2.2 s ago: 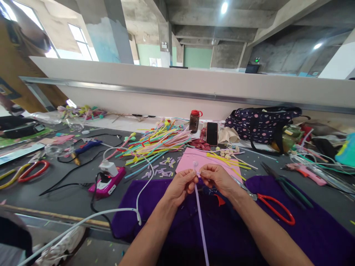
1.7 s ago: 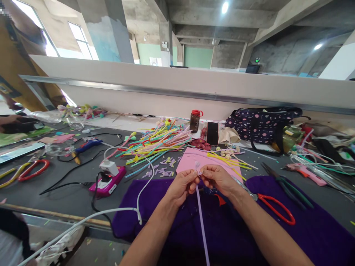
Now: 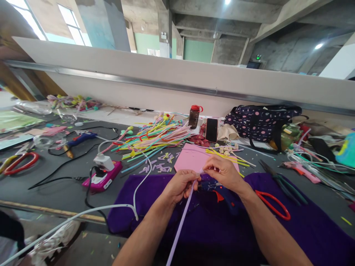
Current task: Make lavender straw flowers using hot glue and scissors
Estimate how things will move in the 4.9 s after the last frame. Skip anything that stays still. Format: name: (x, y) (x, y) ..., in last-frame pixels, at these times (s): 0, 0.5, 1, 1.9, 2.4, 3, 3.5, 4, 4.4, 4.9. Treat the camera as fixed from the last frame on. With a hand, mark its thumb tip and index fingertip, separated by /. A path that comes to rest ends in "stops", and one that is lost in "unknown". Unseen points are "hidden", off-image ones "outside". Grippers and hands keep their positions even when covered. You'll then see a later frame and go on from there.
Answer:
lavender straw flower with long stem: (185, 211) (185, 209) (179, 208) (169, 208) (168, 208) (168, 206) (169, 202) (168, 200) (171, 206) (180, 203)
left hand: (200, 176)/(201, 181) (200, 176)/(201, 181) (200, 176)/(200, 180) (201, 179)/(202, 184) (200, 179)/(202, 185) (199, 175)/(200, 181) (198, 175)/(200, 181) (197, 175)/(199, 179) (200, 174)/(200, 180) (196, 171)/(194, 172)
right hand: (207, 170)/(204, 172) (208, 170)/(204, 172) (208, 170)/(205, 172) (208, 174)/(207, 176) (208, 174)/(208, 176) (209, 167)/(203, 165) (205, 176)/(199, 168) (208, 176)/(201, 165) (207, 175)/(201, 164) (207, 167)/(206, 165)

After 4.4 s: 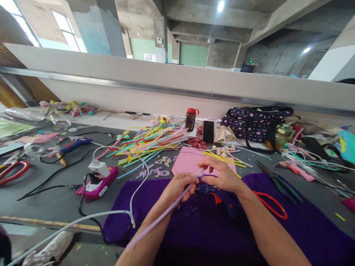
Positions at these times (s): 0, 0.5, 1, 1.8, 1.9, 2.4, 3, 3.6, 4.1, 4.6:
lavender straw flower with long stem: (168, 211) (177, 207) (178, 208) (178, 210) (178, 210) (178, 210) (178, 210) (178, 204) (185, 201) (190, 205)
left hand: (197, 177)/(198, 183) (193, 174)/(191, 176) (193, 174)/(192, 175) (195, 174)/(195, 176) (195, 174)/(195, 176) (194, 174)/(195, 176) (195, 175)/(195, 177) (190, 169)/(189, 173) (183, 166)/(183, 169) (189, 170)/(190, 172)
right hand: (204, 178)/(198, 167) (203, 170)/(203, 168) (201, 170)/(201, 170) (202, 168)/(202, 173) (202, 168)/(202, 174) (201, 168)/(202, 175) (201, 168)/(201, 175) (205, 163)/(200, 174) (190, 177)/(189, 182) (189, 177)/(189, 183)

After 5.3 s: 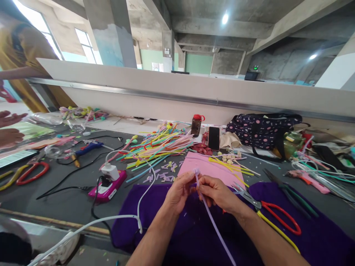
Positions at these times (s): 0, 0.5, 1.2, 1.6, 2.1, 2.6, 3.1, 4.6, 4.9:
lavender straw flower with long stem: (209, 212) (209, 212) (211, 209) (210, 208) (204, 211) (201, 211) (193, 213) (188, 214) (189, 215)
left hand: (195, 175)/(200, 175) (199, 178)/(197, 182) (199, 180)/(196, 182) (198, 177)/(195, 181) (204, 180)/(201, 185) (203, 179)/(202, 183) (202, 179)/(200, 183) (204, 180)/(203, 185) (205, 180)/(204, 186)
right hand: (198, 188)/(200, 193) (198, 185)/(201, 191) (200, 185)/(202, 191) (200, 185)/(202, 190) (206, 177)/(205, 180) (209, 174)/(208, 180) (209, 174)/(208, 180) (211, 172)/(210, 176) (211, 172)/(210, 175)

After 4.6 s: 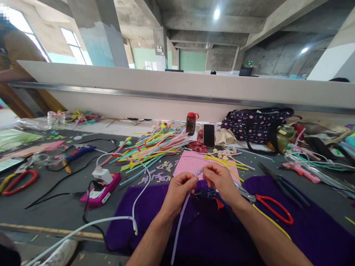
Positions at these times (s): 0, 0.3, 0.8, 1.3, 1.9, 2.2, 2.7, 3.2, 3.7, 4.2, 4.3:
lavender straw flower with long stem: (182, 214) (182, 214) (183, 213) (177, 212) (188, 211) (189, 210) (192, 210) (196, 214) (195, 214) (201, 212) (201, 208)
left hand: (197, 179)/(196, 184) (198, 179)/(197, 184) (197, 178)/(196, 182) (190, 174)/(192, 177) (191, 174)/(192, 177) (191, 174)/(191, 178) (193, 175)/(193, 177) (199, 183)/(198, 186) (200, 183)/(199, 185) (195, 177)/(193, 181) (195, 177)/(193, 180)
right hand: (204, 170)/(203, 174) (204, 170)/(203, 173) (205, 170)/(204, 174) (203, 171)/(203, 175) (201, 175)/(201, 179) (207, 176)/(207, 181) (270, 208)/(265, 199) (219, 180)/(212, 172) (208, 174)/(208, 175) (204, 179)/(204, 182) (198, 184)/(197, 186)

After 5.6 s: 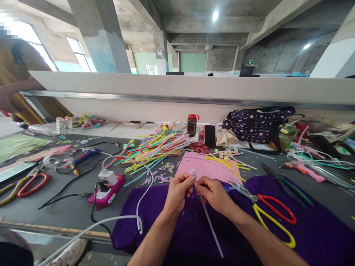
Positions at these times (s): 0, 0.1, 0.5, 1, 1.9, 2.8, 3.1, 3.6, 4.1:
lavender straw flower with long stem: (206, 211) (206, 211) (204, 212) (207, 215) (207, 215) (202, 212) (201, 213) (198, 209) (199, 210)
left hand: (195, 177)/(194, 183) (195, 176)/(194, 183) (196, 179)/(195, 183) (203, 188)/(204, 188) (201, 185)/(202, 185) (194, 178)/(192, 184) (195, 178)/(192, 184) (191, 175)/(190, 181) (193, 175)/(190, 181)
right hand: (197, 187)/(198, 192) (197, 187)/(198, 192) (199, 187)/(199, 189) (208, 185)/(208, 184) (209, 182)/(207, 182) (198, 190)/(198, 192) (197, 192)/(198, 199) (236, 192)/(234, 197) (271, 216)/(262, 198)

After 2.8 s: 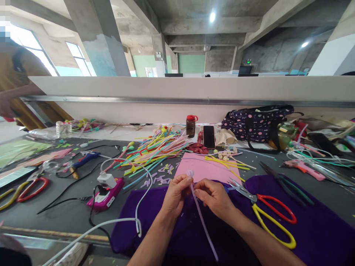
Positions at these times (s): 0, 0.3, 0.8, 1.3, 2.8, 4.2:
scissors with one red and one yellow handle: (260, 203) (260, 203) (260, 203) (261, 203) (207, 189) (206, 191)
right hand: (196, 191)/(196, 193) (196, 194)/(196, 200) (235, 193)/(233, 198) (271, 216)/(261, 198) (207, 202)/(203, 179) (203, 202)/(200, 180)

